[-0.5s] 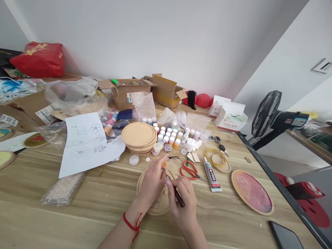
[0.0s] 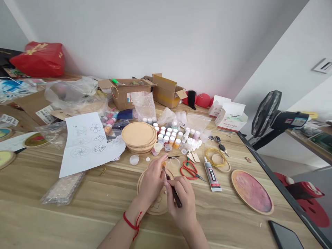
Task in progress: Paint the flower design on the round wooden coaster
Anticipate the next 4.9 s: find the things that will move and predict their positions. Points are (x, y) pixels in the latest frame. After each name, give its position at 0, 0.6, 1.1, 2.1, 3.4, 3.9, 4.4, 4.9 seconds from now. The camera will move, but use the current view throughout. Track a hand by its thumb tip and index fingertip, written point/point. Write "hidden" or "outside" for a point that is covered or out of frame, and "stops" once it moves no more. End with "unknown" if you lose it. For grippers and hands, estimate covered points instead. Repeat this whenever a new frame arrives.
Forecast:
dark-handled painting tool: (174, 192) (179, 189) (177, 192) (183, 186) (183, 182) stops
right hand: (170, 186)/(165, 187) (175, 183)/(171, 186) (173, 186)/(169, 189) (178, 182)/(173, 180) (180, 179)/(177, 178) stops

